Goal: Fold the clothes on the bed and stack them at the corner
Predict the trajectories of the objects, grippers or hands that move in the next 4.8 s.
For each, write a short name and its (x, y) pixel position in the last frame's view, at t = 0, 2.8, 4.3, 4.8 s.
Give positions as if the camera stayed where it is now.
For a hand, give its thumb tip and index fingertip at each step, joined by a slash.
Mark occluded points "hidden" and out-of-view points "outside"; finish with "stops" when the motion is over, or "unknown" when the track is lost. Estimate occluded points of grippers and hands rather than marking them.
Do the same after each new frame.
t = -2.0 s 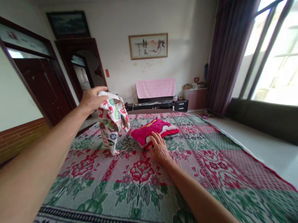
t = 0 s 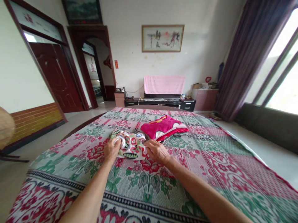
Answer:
white garment with colorful print: (129, 146) (93, 129) (95, 132) (95, 132)
magenta garment with yellow trim: (159, 127) (159, 127) (146, 129) (141, 136)
left hand: (119, 139)/(118, 139) (100, 142)/(97, 138) (124, 127)/(125, 129) (129, 140)/(130, 137)
right hand: (147, 147)/(143, 146) (122, 144)/(116, 142) (141, 135)/(138, 139) (146, 138)/(142, 128)

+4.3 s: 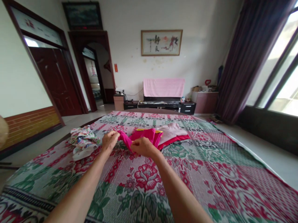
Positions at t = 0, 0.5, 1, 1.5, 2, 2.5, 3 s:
magenta garment with yellow trim: (142, 137) (137, 144) (136, 144) (134, 141) (133, 144) (128, 142) (130, 144)
left hand: (118, 134)/(119, 136) (123, 148)/(126, 145) (121, 150)/(120, 149) (117, 145)/(115, 146) (112, 140)/(114, 138) (103, 133)/(103, 131) (109, 131)/(112, 126)
right hand: (136, 144)/(133, 148) (141, 146)/(138, 135) (142, 148)/(139, 147) (137, 145)/(133, 144) (134, 147)/(136, 144) (143, 139)/(140, 140) (146, 136)/(141, 132)

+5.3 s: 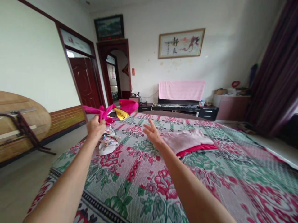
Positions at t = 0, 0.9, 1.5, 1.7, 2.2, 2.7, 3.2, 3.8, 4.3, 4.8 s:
magenta garment with yellow trim: (111, 112) (113, 136) stops
light pink garment: (187, 139) (187, 139) (183, 142) (182, 142) (164, 146) (161, 157) (161, 154) (168, 151) (159, 147) (156, 145)
left hand: (103, 120)/(102, 120) (119, 143)/(116, 149) (166, 153)/(167, 145) (165, 152)/(167, 145) (134, 138)/(135, 135) (144, 143)/(143, 141) (137, 137)/(139, 137) (155, 141)/(154, 137) (145, 137)/(146, 135) (141, 134)/(140, 130)
right hand: (144, 129)/(147, 120) (159, 146)/(153, 142) (190, 140)/(187, 139) (190, 138)/(187, 138) (156, 145)/(153, 147) (166, 147)/(164, 148) (171, 141)/(168, 142) (168, 135)/(164, 135) (164, 152)/(165, 157) (159, 157)/(158, 158)

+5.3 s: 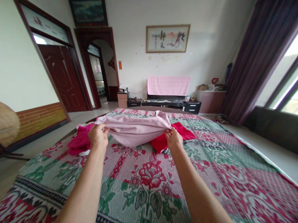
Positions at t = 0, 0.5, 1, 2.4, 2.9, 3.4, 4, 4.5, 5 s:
light pink garment: (135, 128) (135, 129) (136, 122) (110, 112) hidden hidden (90, 130) stops
red garment with white lettering: (173, 135) (173, 135) (173, 135) (173, 135) (173, 135) (173, 135) (170, 136) (168, 136) (160, 137)
left hand: (105, 124)/(101, 124) (116, 117)/(113, 115) (109, 106)/(105, 105) (83, 102)/(81, 105) unknown
right hand: (172, 126)/(172, 129) (152, 137)/(151, 129) (164, 115)/(159, 118) (132, 98)/(129, 97) (133, 151)/(127, 153) (134, 152)/(128, 153) (164, 133)/(162, 128) (172, 135)/(170, 134) (163, 135)/(161, 138)

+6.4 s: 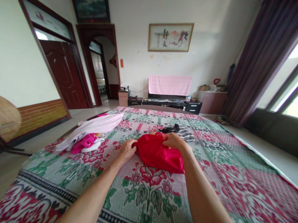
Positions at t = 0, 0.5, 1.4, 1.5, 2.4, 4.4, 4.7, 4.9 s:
red garment with white lettering: (158, 152) (153, 147) (146, 150) (146, 150) (137, 148) (134, 142) (136, 144) (137, 143)
left hand: (134, 147)/(138, 143) (127, 138)/(129, 136) (119, 127)/(120, 125) (118, 128)/(120, 126) (118, 124)/(119, 121) (113, 129)/(114, 127) (119, 154)/(118, 148) (119, 151)/(117, 150)
right hand: (166, 144)/(164, 145) (157, 131)/(156, 131) (149, 137)/(150, 135) (150, 140)/(150, 139) (149, 140)/(150, 141) (166, 128)/(164, 124) (158, 138)/(157, 133) (157, 134)/(157, 134)

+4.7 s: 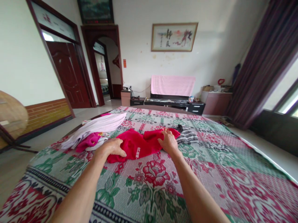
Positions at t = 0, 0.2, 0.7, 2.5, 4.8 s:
red garment with white lettering: (140, 144) (141, 143) (148, 140) (103, 124) (82, 130)
left hand: (122, 154)/(122, 147) (122, 151)/(120, 149) (128, 137)/(127, 140) (88, 129)/(81, 132) (102, 125)/(101, 123)
right hand: (161, 138)/(161, 134) (161, 135)/(160, 134) (165, 134)/(165, 129) (144, 145)/(139, 145) (147, 146)/(141, 145)

